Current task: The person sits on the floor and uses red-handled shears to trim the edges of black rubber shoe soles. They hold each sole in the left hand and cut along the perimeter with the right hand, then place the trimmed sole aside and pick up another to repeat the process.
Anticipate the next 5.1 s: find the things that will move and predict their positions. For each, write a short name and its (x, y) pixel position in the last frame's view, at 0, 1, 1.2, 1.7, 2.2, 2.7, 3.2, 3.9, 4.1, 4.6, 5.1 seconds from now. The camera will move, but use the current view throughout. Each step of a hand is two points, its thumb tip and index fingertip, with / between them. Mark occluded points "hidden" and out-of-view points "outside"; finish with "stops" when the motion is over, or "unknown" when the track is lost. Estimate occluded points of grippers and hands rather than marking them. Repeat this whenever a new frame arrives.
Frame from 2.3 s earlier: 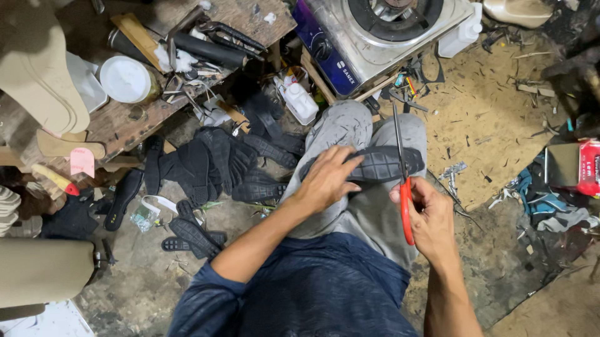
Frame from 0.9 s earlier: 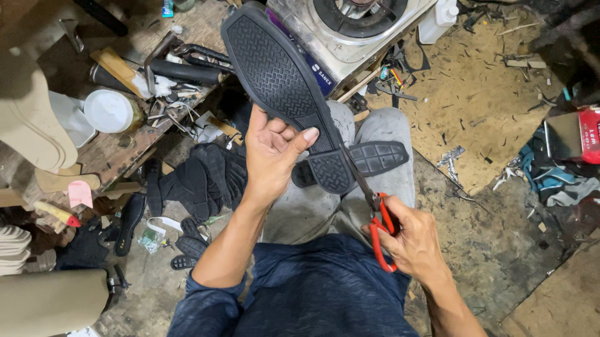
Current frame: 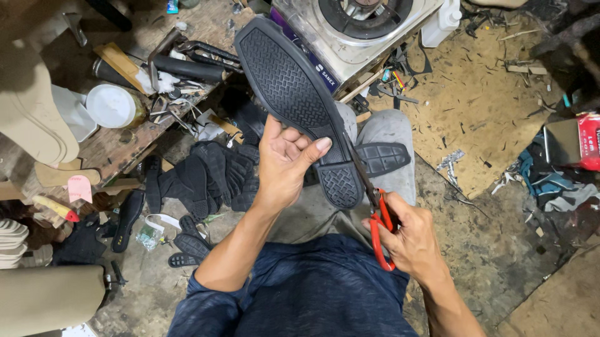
red-handled shears: (373, 199) (379, 183) (379, 184) (373, 182) (374, 184) (374, 186) (379, 177) (382, 177) (384, 175) (374, 177) (375, 178)
black rubber shoe sole: (300, 110) (328, 131) (326, 133) (321, 140) (320, 144) (321, 145) (326, 146) (330, 151) (335, 154) (330, 150) (332, 151)
left hand: (324, 144)/(300, 99) (343, 165)/(325, 117) (339, 170)/(315, 117) (324, 145)/(303, 105) (325, 147)/(303, 106) (325, 147)/(305, 104) (329, 152)/(315, 112) (329, 156)/(320, 114) (332, 164)/(323, 120) (319, 143)/(311, 108) (325, 149)/(317, 115)
right hand: (364, 221)/(382, 212) (373, 203)/(388, 193) (376, 199)/(384, 195) (365, 205)/(382, 193) (365, 206)/(381, 196) (364, 205)/(384, 199) (364, 200)/(385, 177) (366, 200)/(388, 183) (371, 201)/(391, 179) (353, 225)/(384, 181) (351, 218)/(385, 187)

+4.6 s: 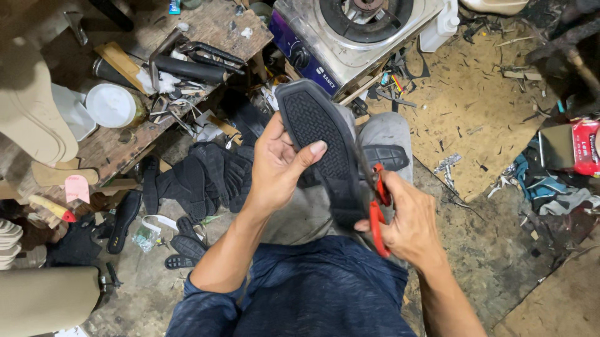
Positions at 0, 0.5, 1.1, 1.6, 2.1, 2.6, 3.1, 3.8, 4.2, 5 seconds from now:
red-handled shears: (372, 180) (373, 181) (375, 186) (376, 185) (374, 185) (372, 185) (384, 181) (389, 183) (380, 167) (376, 169)
left hand: (318, 145)/(310, 110) (323, 151)/(315, 117) (324, 150)/(318, 118) (325, 153)/(320, 118) (324, 144)/(321, 122) (324, 146)/(321, 124) (325, 146)/(325, 124) (328, 149)/(329, 135) (333, 155)/(335, 139) (330, 155)/(332, 139)
right hand: (351, 227)/(381, 183) (349, 220)/(383, 189) (349, 223)/(386, 197) (352, 224)/(383, 191) (352, 222)/(379, 187) (348, 218)/(377, 193) (366, 209)/(385, 199) (365, 220)/(390, 175) (356, 206)/(392, 159) (351, 209)/(386, 165)

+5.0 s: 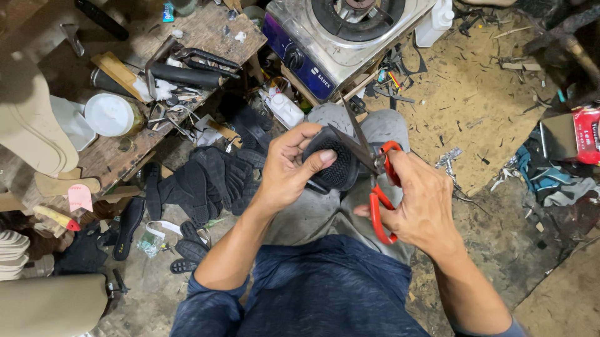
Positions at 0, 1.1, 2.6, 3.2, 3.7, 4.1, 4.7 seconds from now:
red-handled shears: (377, 167) (405, 165) (395, 158) (362, 156) (364, 168) (367, 171) (375, 175)
black rubber shoe sole: (332, 161) (316, 157) (314, 117) (298, 126) (290, 116) (287, 111) (295, 115)
left hand: (330, 154)/(332, 139) (322, 152)/(327, 135) (323, 133)/(322, 111) (320, 140)/(314, 120) (320, 140)/(312, 117) stops
right hand: (354, 207)/(386, 162) (389, 200)/(420, 178) (384, 181)/(382, 177) (339, 193)/(376, 155) (342, 204)/(380, 177) (346, 207)/(385, 188) (366, 200)/(389, 191)

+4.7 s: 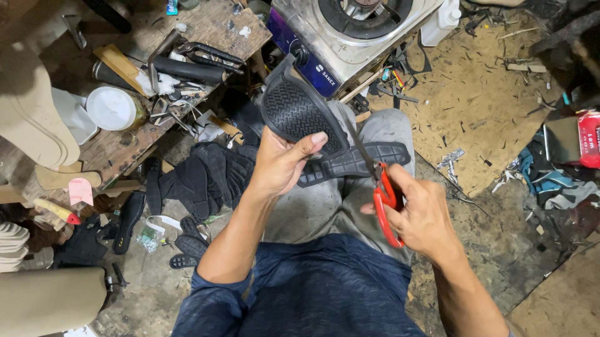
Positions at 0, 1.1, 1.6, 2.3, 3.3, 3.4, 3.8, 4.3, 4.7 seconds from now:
red-handled shears: (377, 174) (395, 160) (382, 173) (381, 190) (377, 192) (378, 192) (376, 191) (384, 191) (386, 177)
black rubber shoe sole: (298, 112) (299, 117) (310, 122) (288, 113) (286, 115) (286, 117) (301, 124) (311, 126) (322, 138)
left hand: (319, 138)/(314, 113) (305, 118)/(280, 76) (312, 119)/(306, 88) (278, 97)/(264, 68) (280, 99)/(263, 72) (282, 99)/(264, 72) (301, 115)/(286, 85) (315, 127)/(298, 90) (318, 133)/(316, 112)
right hand: (368, 200)/(391, 191) (369, 182)/(377, 181) (373, 196)/(382, 187) (367, 218)/(393, 187) (366, 218)/(390, 202) (366, 218)/(392, 203) (370, 219)/(386, 198) (375, 214)/(394, 205) (371, 205)/(388, 173)

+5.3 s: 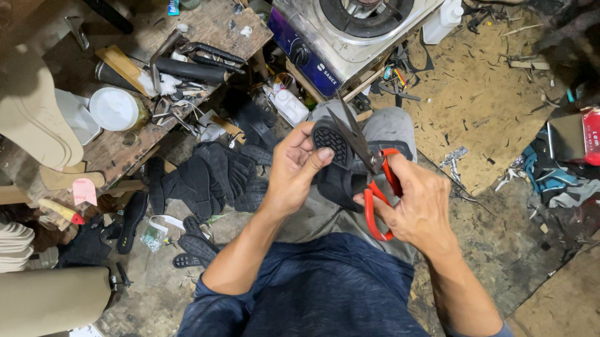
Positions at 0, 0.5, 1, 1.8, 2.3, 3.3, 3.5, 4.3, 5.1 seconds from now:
red-handled shears: (371, 167) (385, 178) (391, 188) (411, 167) (384, 171) (364, 174) (365, 178) (371, 178) (370, 186)
black rubber shoe sole: (336, 161) (320, 150) (316, 150) (280, 107) (281, 104) (272, 91) (276, 88) (282, 89) (285, 97)
left hand: (331, 150)/(330, 133) (317, 150)/(324, 124) (305, 152)/(321, 127) (273, 99)/(260, 84) (307, 129)/(294, 99) (314, 139)/(281, 90) (313, 137)/(281, 83) (313, 141)/(285, 85) (309, 133)/(294, 93)
right hand: (354, 195)/(387, 172) (378, 209)/(401, 183) (389, 217)/(415, 198) (399, 191)/(422, 180) (371, 199)/(388, 175) (355, 205)/(381, 186) (358, 211)/(384, 189) (365, 208)/(381, 183) (365, 212)/(381, 198)

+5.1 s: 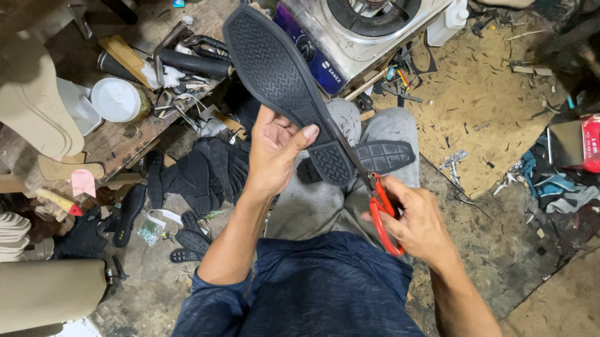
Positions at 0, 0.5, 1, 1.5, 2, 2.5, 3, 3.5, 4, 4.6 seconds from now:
red-handled shears: (371, 185) (377, 178) (382, 171) (400, 168) (400, 175) (402, 176) (411, 178) (395, 193) (388, 204) (380, 202)
black rubber shoe sole: (289, 94) (302, 102) (331, 124) (266, 139) (265, 192) hidden hidden hidden hidden hidden
black rubber shoe sole: (367, 158) (367, 158) (367, 158) (367, 158) (367, 158) (367, 158) (368, 137) (360, 124) (318, 81) (324, 89)
left hand: (312, 131)/(298, 90) (317, 134)/(311, 105) (342, 165)/(339, 135) (271, 142)/(271, 123) (257, 165)/(255, 160) (336, 184)/(336, 153) (330, 157)/(338, 142) (343, 161)/(342, 113) (326, 127)/(288, 66) (324, 139)/(288, 77)
right hand: (365, 212)/(381, 198) (365, 202)/(380, 189) (368, 196)/(386, 186) (390, 187)/(390, 185) (392, 189)/(389, 191) (393, 192)/(390, 194) (396, 192)/(393, 193) (385, 211)/(385, 207) (374, 237)/(391, 204) (367, 231)/(388, 217)

